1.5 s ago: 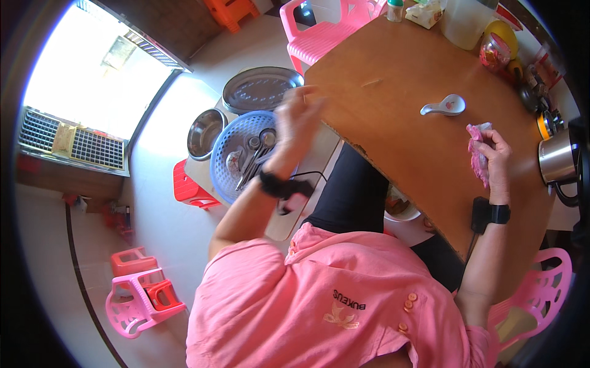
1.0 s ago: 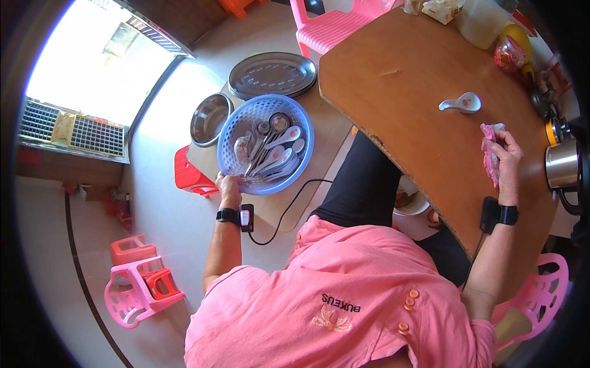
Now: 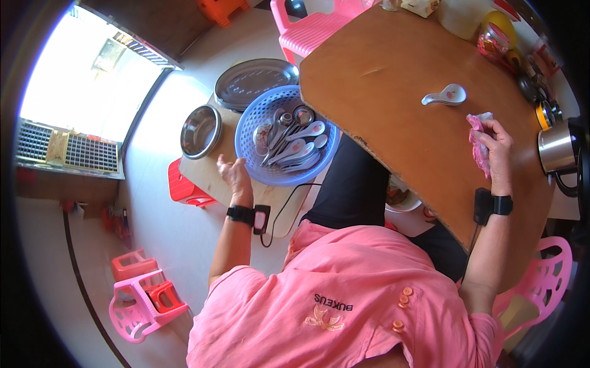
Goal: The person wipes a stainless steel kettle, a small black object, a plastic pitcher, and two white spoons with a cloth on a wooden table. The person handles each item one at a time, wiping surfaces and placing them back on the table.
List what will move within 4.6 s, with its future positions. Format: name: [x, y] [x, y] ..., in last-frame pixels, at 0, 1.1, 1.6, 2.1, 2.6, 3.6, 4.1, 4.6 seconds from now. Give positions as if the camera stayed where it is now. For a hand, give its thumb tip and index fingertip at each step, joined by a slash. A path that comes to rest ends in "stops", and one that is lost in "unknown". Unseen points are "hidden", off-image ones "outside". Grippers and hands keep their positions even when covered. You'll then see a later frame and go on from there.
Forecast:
pink and white cloth: [479, 143] [473, 138] [475, 138] [505, 107] [501, 126] [509, 121] [516, 130] [498, 126]
white ceramic soup spoon: [446, 95] [445, 85] [443, 76] [507, 102] hidden hidden [496, 131] [507, 115]
left hand: [243, 159]/[229, 151] [436, 95]/[426, 96] [430, 75]/[421, 78] [496, 114]/[496, 122] [489, 133]/[492, 135] [493, 135]/[494, 137] [493, 137]/[494, 135] [490, 131]/[494, 135]
right hand: [478, 131]/[478, 125] [470, 133]/[471, 124] [472, 130]/[474, 123] [503, 118]/[506, 113] [508, 119]/[515, 113] [513, 119]/[520, 117] [520, 126]/[530, 120] [506, 118]/[502, 118]

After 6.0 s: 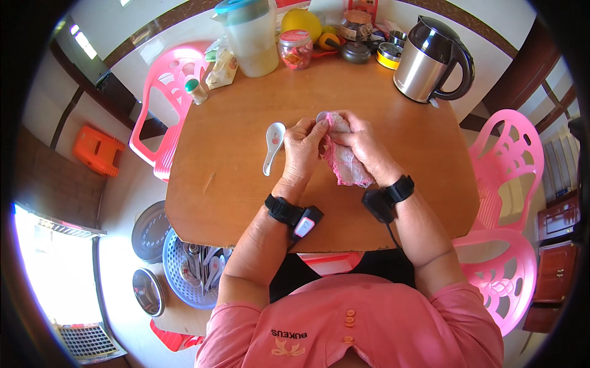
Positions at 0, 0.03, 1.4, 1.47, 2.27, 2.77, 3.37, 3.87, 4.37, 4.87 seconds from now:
pink and white cloth: [342, 153] [342, 153] [360, 145] [362, 143] [370, 133] [354, 125] [342, 124] [365, 103] [352, 120] [341, 116]
white ceramic soup spoon: [322, 121] [322, 121] [345, 167] [347, 163] [362, 143] [350, 132] [350, 129] [350, 126] [347, 132] hidden
left hand: [325, 121]/[327, 129] [323, 121]/[326, 128] [357, 147]/[364, 166] [355, 144]/[363, 157] [358, 150]/[364, 152] [345, 134]/[344, 148] [325, 114]/[340, 133] [339, 109]/[350, 129] [336, 109]/[349, 131] [334, 109]/[345, 120]
right hand: [329, 133]/[327, 119] [328, 134]/[326, 120] [352, 106]/[354, 124] [356, 100]/[357, 117] [360, 105]/[359, 114] [357, 103]/[361, 109] [348, 119]/[338, 110] [374, 95]/[365, 95] [357, 106]/[352, 101] [355, 113]/[351, 106]

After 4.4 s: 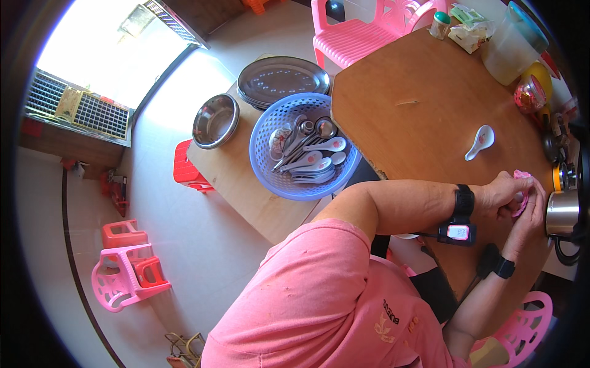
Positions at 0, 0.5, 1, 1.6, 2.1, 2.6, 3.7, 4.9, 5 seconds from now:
pink and white cloth: [522, 190] [521, 180] [517, 186] [522, 178] [519, 169] [529, 199] [524, 185] [528, 175] [527, 173]
white ceramic soup spoon: [519, 197] hidden hidden hidden hidden hidden [524, 169] [513, 186] [512, 189]
left hand: [530, 176]/[520, 197] [527, 173]/[524, 187] [528, 182]/[521, 192] [529, 186]/[521, 196] [522, 175]/[519, 188] [527, 199]/[521, 197] [516, 170]/[520, 179] [519, 183]/[516, 189] [518, 186]/[515, 192]
right hand: [534, 188]/[533, 179] [530, 191]/[531, 183] [532, 186]/[528, 174] [535, 189]/[528, 180] [529, 188]/[530, 174] [538, 199]/[533, 188] [530, 194]/[531, 183] [522, 186]/[519, 181] [522, 186]/[519, 182]

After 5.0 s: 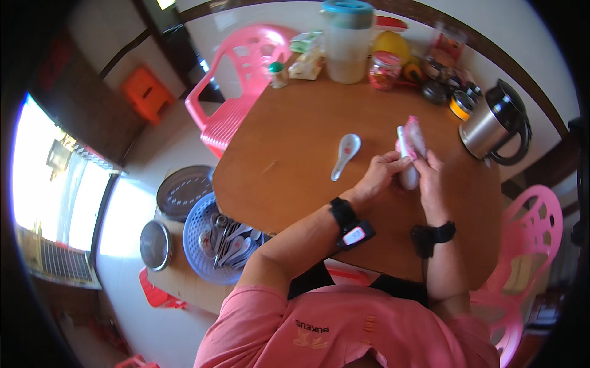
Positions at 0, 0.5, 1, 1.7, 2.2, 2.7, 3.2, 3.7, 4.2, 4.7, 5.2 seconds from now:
pink and white cloth: [413, 138] [409, 144] [415, 143] [417, 141] [397, 143] [416, 143] [399, 146] [425, 149] [415, 150] [430, 151] [434, 140]
white ceramic soup spoon: [407, 163] [407, 184] [403, 169] [399, 164] [379, 148] [388, 158] [396, 162] [404, 166] [396, 169] [404, 172] [389, 154]
left hand: [408, 157]/[413, 162] [413, 175]/[413, 179] [402, 169]/[401, 169] [392, 159]/[391, 157] [371, 142]/[377, 141] [377, 146]/[378, 146] [369, 141]/[374, 132] [402, 177]/[399, 156] [406, 182]/[399, 165] [406, 180]/[403, 170] [382, 145]/[398, 152]
right hand: [414, 152]/[411, 151] [414, 158]/[407, 151] [416, 154]/[411, 145] [430, 141]/[414, 134] [394, 150]/[391, 142] [409, 142]/[410, 143] [390, 146]/[393, 143] [424, 147]/[421, 142] [410, 155]/[408, 146] [428, 151]/[427, 138] [443, 139]/[438, 134]

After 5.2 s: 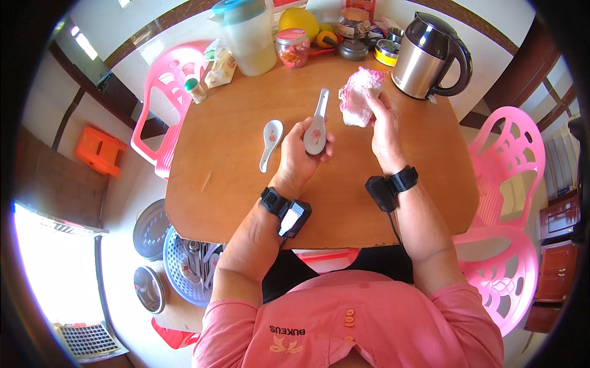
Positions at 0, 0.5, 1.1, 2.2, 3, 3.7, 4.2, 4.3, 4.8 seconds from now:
pink and white cloth: [359, 96] [312, 121] [310, 146] [329, 123] [329, 114] [352, 103] [346, 105] [343, 107] [350, 131]
white ceramic soup spoon: [317, 127] [317, 114] [314, 112] [336, 107] [328, 145] [336, 139] [338, 144] [334, 142] [314, 131]
left hand: [307, 121]/[326, 122] [305, 118]/[319, 114] [300, 110]/[323, 102] [327, 120]/[335, 107] [333, 136]/[338, 120] [342, 143]/[343, 117] [340, 149]/[346, 127] [336, 145]/[341, 127] [311, 127]/[312, 116]
right hand: [368, 92]/[362, 89] [321, 129]/[320, 111] [311, 144]/[310, 134] [334, 122]/[336, 116] [336, 122]/[338, 103] [350, 104]/[357, 84] [351, 100]/[350, 86] [351, 103]/[345, 89] [344, 128]/[342, 124]

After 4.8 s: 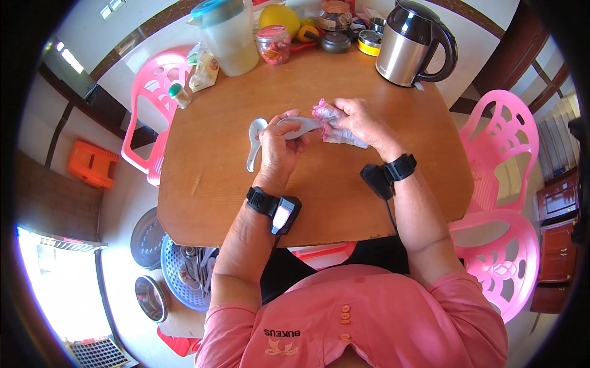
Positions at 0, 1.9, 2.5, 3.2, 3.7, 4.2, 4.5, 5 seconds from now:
pink and white cloth: [336, 124] [320, 113] [336, 98] [350, 98] [339, 106] [322, 110] [330, 109] [354, 102]
white ceramic soup spoon: [300, 127] [322, 148] [326, 124] [342, 122] [335, 127] [321, 95] [332, 96] [335, 110]
left hand: [296, 123]/[296, 111] [325, 129]/[323, 110] [327, 130]/[333, 128] [339, 139]/[345, 145] [336, 136]/[343, 142] [324, 130]/[330, 136] [332, 135]/[335, 141] [333, 136]/[337, 145]
right hand: [330, 121]/[327, 117] [318, 117]/[317, 94] [334, 108]/[339, 81] [352, 84]/[349, 77] [334, 95]/[333, 88] [317, 116]/[320, 92] [324, 105]/[329, 88] [353, 87]/[352, 81]

